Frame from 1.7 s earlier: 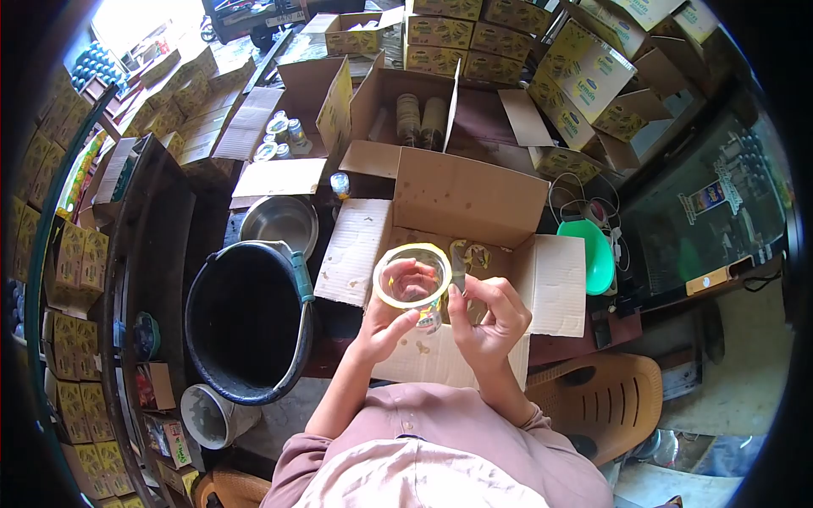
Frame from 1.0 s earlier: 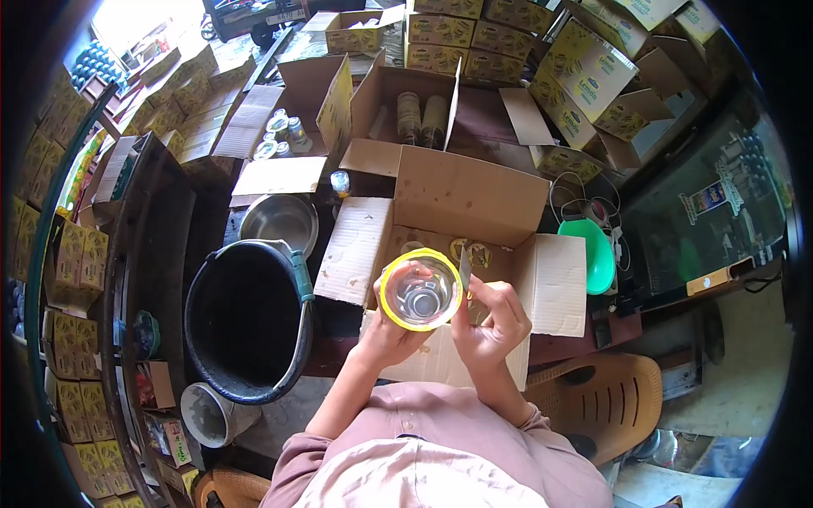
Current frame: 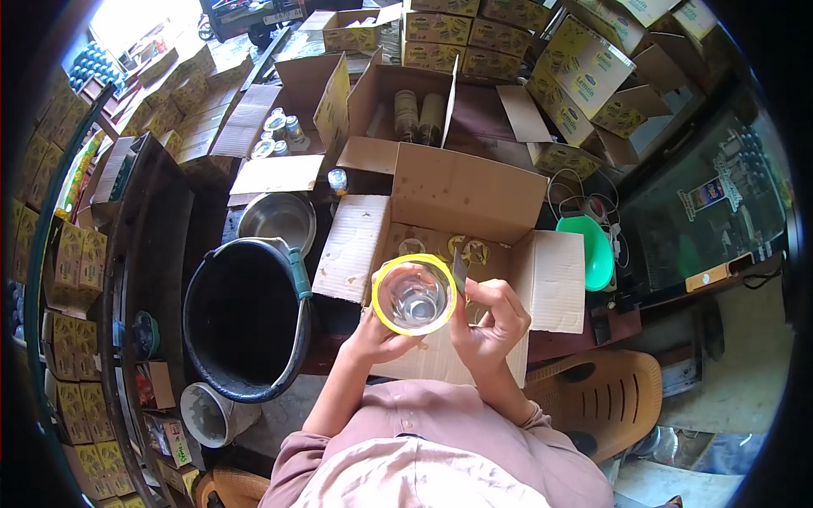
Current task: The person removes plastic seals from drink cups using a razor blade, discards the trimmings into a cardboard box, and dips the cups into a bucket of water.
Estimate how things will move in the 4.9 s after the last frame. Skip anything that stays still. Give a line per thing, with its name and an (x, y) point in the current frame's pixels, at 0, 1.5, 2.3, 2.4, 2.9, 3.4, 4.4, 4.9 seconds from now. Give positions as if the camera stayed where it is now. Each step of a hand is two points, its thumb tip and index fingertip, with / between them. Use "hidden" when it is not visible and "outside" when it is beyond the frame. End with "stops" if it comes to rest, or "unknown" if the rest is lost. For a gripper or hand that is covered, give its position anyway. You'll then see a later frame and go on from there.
left hand: (427, 328)/(411, 268) (422, 324)/(421, 270) (437, 323)/(414, 262) (438, 325)/(418, 266) (430, 340)/(426, 278) (438, 329)/(418, 264) stops

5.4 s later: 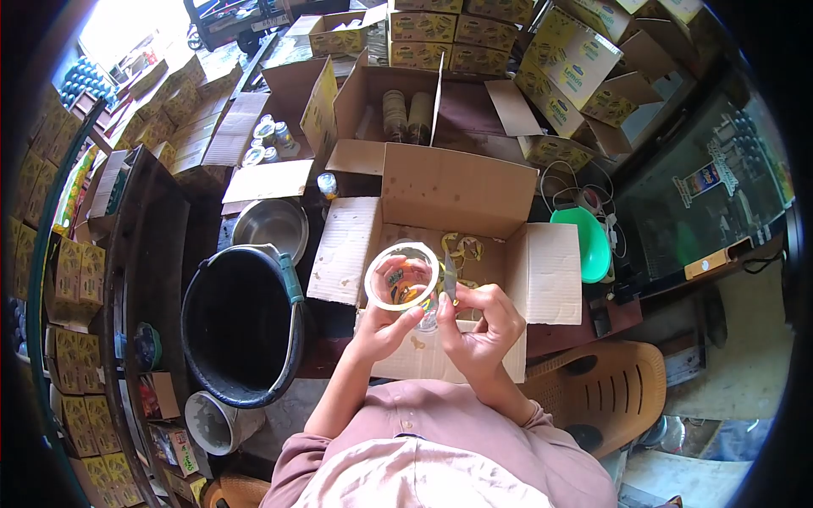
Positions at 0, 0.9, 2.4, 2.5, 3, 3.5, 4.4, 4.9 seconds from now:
clear plastic cup with yellow rim: (405, 283) (403, 276) (407, 287) (407, 287) (413, 297) (408, 297) (404, 300) (412, 285)
left hand: (422, 310)/(403, 258) (422, 308)/(394, 255) (414, 317)/(399, 261) (416, 321)/(398, 260) (424, 334)/(415, 275) (429, 332)/(405, 269) (407, 331)/(412, 268) (432, 313)/(409, 260)

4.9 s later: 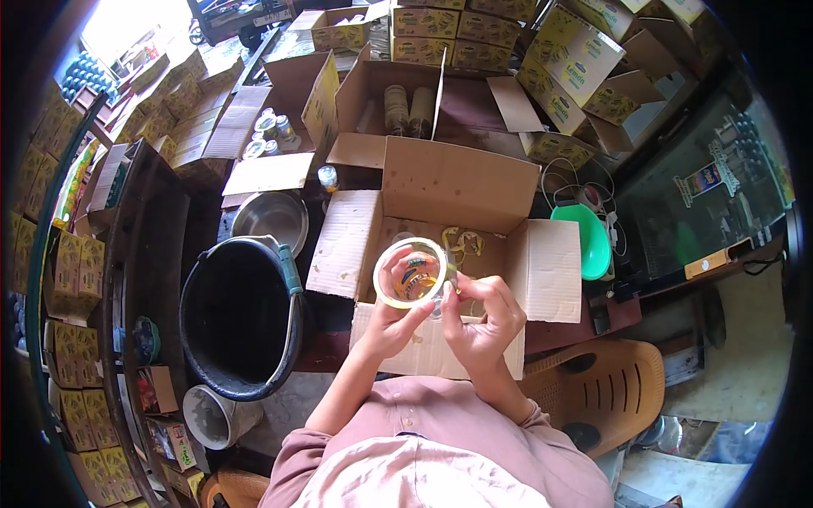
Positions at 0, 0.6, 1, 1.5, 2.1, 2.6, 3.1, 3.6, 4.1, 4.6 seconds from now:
clear plastic cup with yellow rim: (412, 277) (417, 279) (421, 286) (419, 293) (409, 284) (411, 289) (408, 289) (412, 297) (401, 284) (403, 283)
left hand: (432, 305)/(409, 251) (443, 310)/(413, 254) (437, 315)/(418, 264) (433, 324)/(422, 264) (431, 318)/(411, 255) (423, 323)/(412, 263) (418, 326)/(411, 263) (417, 334)/(416, 269) (425, 322)/(410, 257) (430, 320)/(410, 255)

